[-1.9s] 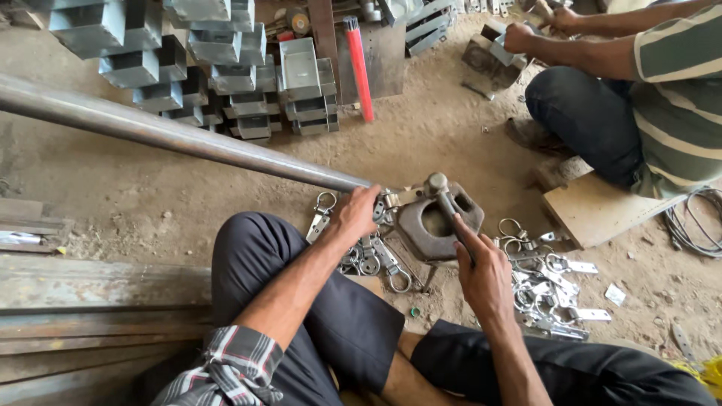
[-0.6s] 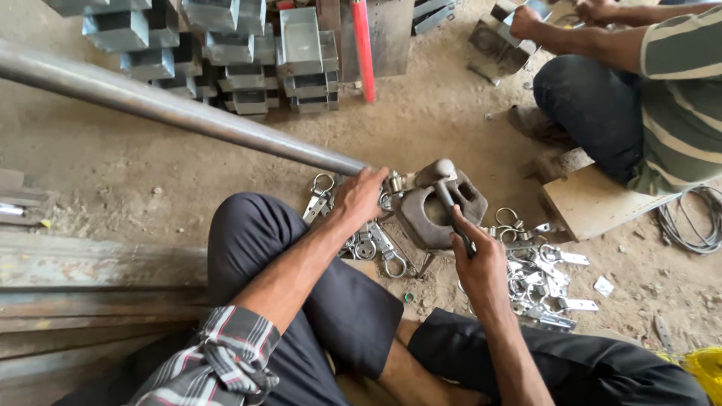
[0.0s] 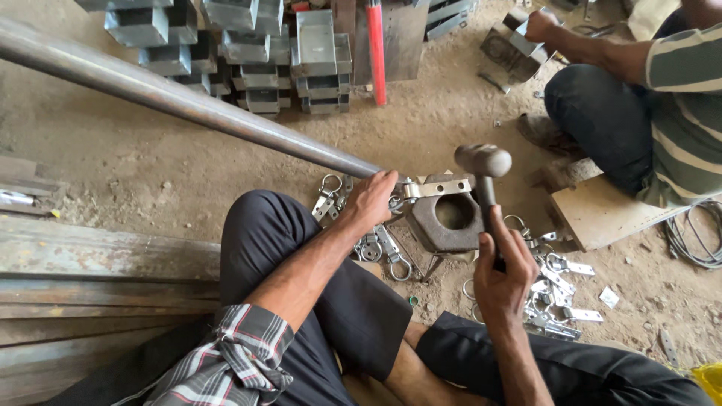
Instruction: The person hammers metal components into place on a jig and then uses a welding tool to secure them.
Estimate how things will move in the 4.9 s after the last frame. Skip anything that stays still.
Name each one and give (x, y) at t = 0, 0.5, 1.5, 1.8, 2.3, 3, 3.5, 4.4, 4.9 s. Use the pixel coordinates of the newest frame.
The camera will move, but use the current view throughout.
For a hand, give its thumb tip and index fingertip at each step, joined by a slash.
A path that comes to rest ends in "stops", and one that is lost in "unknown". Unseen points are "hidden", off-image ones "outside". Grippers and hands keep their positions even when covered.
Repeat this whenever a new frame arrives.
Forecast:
hammer: (486, 194) (450, 205) (469, 204) (511, 185) (472, 206) (468, 201) (469, 201) (474, 201) (464, 195)
left hand: (385, 208)/(390, 180) (376, 207)/(385, 175) (402, 210)/(396, 173) (398, 209)/(395, 176) (399, 209)/(396, 172) (390, 210)/(393, 175) stops
right hand: (486, 236)/(497, 207) (457, 241)/(459, 209) (471, 237)/(478, 207) (504, 231)/(517, 203) (475, 241)/(482, 210) (465, 240)/(474, 204) (466, 235)/(475, 205) (472, 243)/(482, 211) (467, 234)/(473, 198)

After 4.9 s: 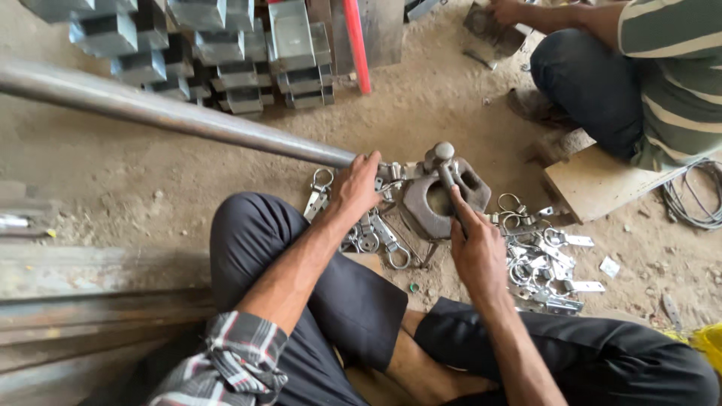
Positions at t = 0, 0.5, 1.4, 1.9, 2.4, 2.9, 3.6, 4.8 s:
hammer: (449, 182) (477, 171) (479, 179) (445, 196) (452, 186) (444, 190) (462, 177) (467, 184)
metal latch strap with ring: (398, 171) (403, 174) (405, 176) (400, 172) (398, 176) (399, 175) (394, 172) (379, 176)
left hand: (380, 202)/(375, 162) (378, 197)/(379, 169) (377, 200)/(378, 167) (380, 204)/(381, 166) (374, 202)/(381, 163) (375, 203)/(384, 161) (371, 191)/(379, 159) (360, 184)/(356, 161)
right hand: (455, 221)/(458, 184) (474, 213)/(488, 179) (470, 221)/(482, 189) (455, 231)/(457, 197) (453, 226)/(459, 193) (446, 229)/(452, 191) (473, 227)/(473, 187) (468, 223)/(482, 188)

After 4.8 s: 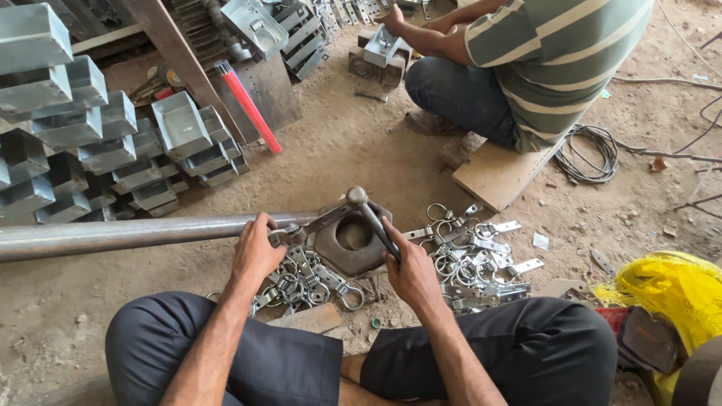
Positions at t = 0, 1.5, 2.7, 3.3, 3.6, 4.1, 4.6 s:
hammer: (372, 219) (383, 217) (388, 200) (390, 223) (378, 230) (392, 231) (392, 230)
metal latch strap with ring: (300, 232) (317, 229) stops
left hand: (284, 245)/(273, 225) (305, 260)/(292, 225) (302, 263)/(290, 233) (303, 257)/(290, 227) (297, 260)/(290, 228) stops
right hand: (386, 254)/(386, 218) (389, 247)/(396, 237) (384, 228)/(399, 208) (399, 249)/(414, 253) (391, 258)/(404, 261) (393, 248)/(398, 265) (392, 251)/(400, 262)

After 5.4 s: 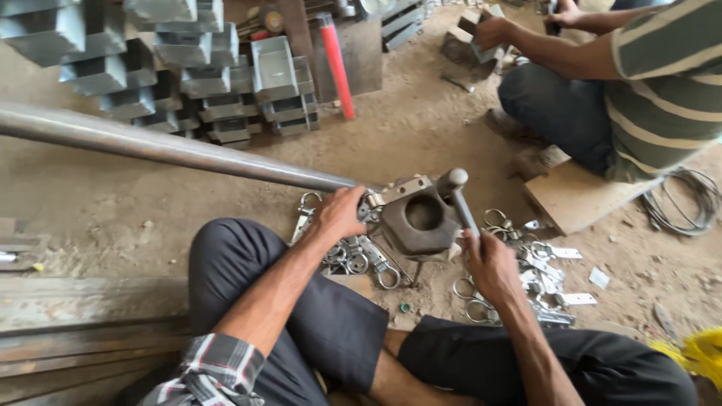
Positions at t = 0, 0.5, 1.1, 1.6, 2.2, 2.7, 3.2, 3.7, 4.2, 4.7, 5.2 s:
hammer: (463, 208) (444, 204) (449, 199) (515, 176) (432, 214) (430, 211) (425, 221) (448, 175) (420, 209) (420, 213) (425, 207)
left hand: (360, 228)/(359, 196) (363, 230)/(363, 190) (368, 228)/(369, 194) (359, 229)/(363, 194) (361, 228)/(365, 193) (362, 229)/(367, 191) (360, 231)/(359, 191) (364, 225)/(362, 195) (368, 228)/(360, 181) (336, 150)/(268, 125) (367, 227)/(367, 192)
right hand: (466, 231)/(467, 251) (455, 225)/(459, 236) (454, 222)/(456, 235) (501, 217)/(484, 238) (440, 234)/(445, 260) (434, 231)/(436, 250) (431, 243)/(440, 256) (456, 231)/(461, 194) (431, 243)/(430, 206) (430, 249)/(432, 211) (436, 244)/(439, 208)

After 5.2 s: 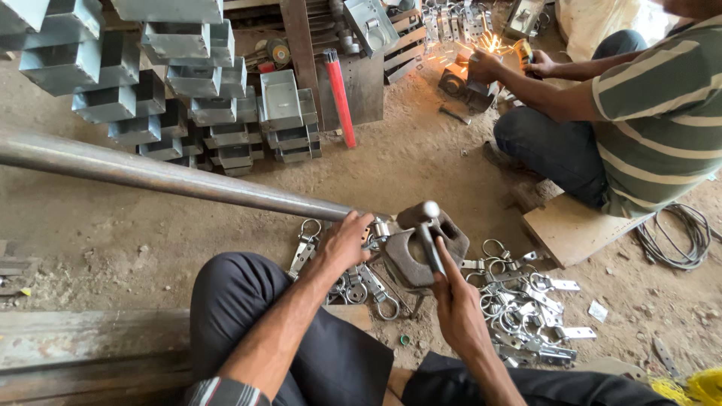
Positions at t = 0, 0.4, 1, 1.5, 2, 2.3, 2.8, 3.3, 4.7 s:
hammer: (429, 240) (428, 240) (436, 223) (426, 240) (443, 226) (426, 238) (425, 240) (468, 225) (430, 242)
metal latch strap with ring: (385, 228) (387, 230) (386, 232) (391, 231) (374, 232) (375, 234) (384, 234) (379, 234) (370, 236)
left hand: (369, 257)/(370, 222) (368, 256)/(367, 218) (364, 251)/(371, 220) (362, 255)/(369, 222) (349, 252)/(359, 218) (351, 259)/(355, 217) (358, 259)/(361, 224) (357, 249)/(357, 231) (343, 221)/(347, 205)
right hand: (440, 278)/(442, 241) (444, 273)/(444, 234) (451, 266)/(449, 233) (438, 281)/(432, 243) (450, 271)/(457, 232) (442, 282)/(438, 242) (434, 279)/(433, 242) (470, 267)/(479, 233) (440, 286)/(436, 242)

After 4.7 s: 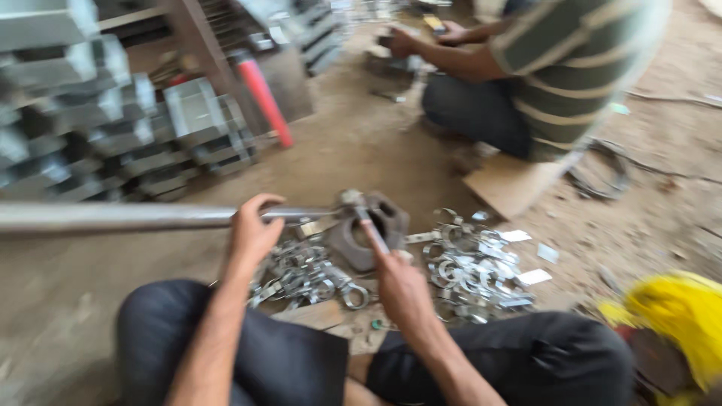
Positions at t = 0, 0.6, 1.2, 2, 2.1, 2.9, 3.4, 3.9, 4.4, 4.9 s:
hammer: (365, 222) (365, 222) (395, 183) (383, 217) (389, 220) (394, 214) (394, 198) (367, 216) (381, 207) (365, 219)
metal latch strap with ring: (310, 229) (323, 229) (327, 225) (328, 220) (330, 221) (327, 215) (325, 218) (328, 221) (327, 220) (322, 223)
left hand: (279, 219)/(281, 202) (309, 236)/(306, 202) (311, 253)/(305, 229) (306, 244)/(303, 219) (307, 237)/(303, 220) (318, 252)/(306, 209) (295, 237)/(305, 208) (299, 244)/(307, 213) (298, 242)/(306, 215) (302, 251)/(303, 213)
right hand: (384, 263)/(370, 221) (377, 265)/(373, 221) (401, 236)/(402, 198) (394, 249)/(397, 209) (395, 250)/(397, 214) (398, 246)/(406, 219) (402, 236)/(407, 200) (385, 250)/(378, 211) (388, 246)/(394, 206) (377, 258)/(373, 213)

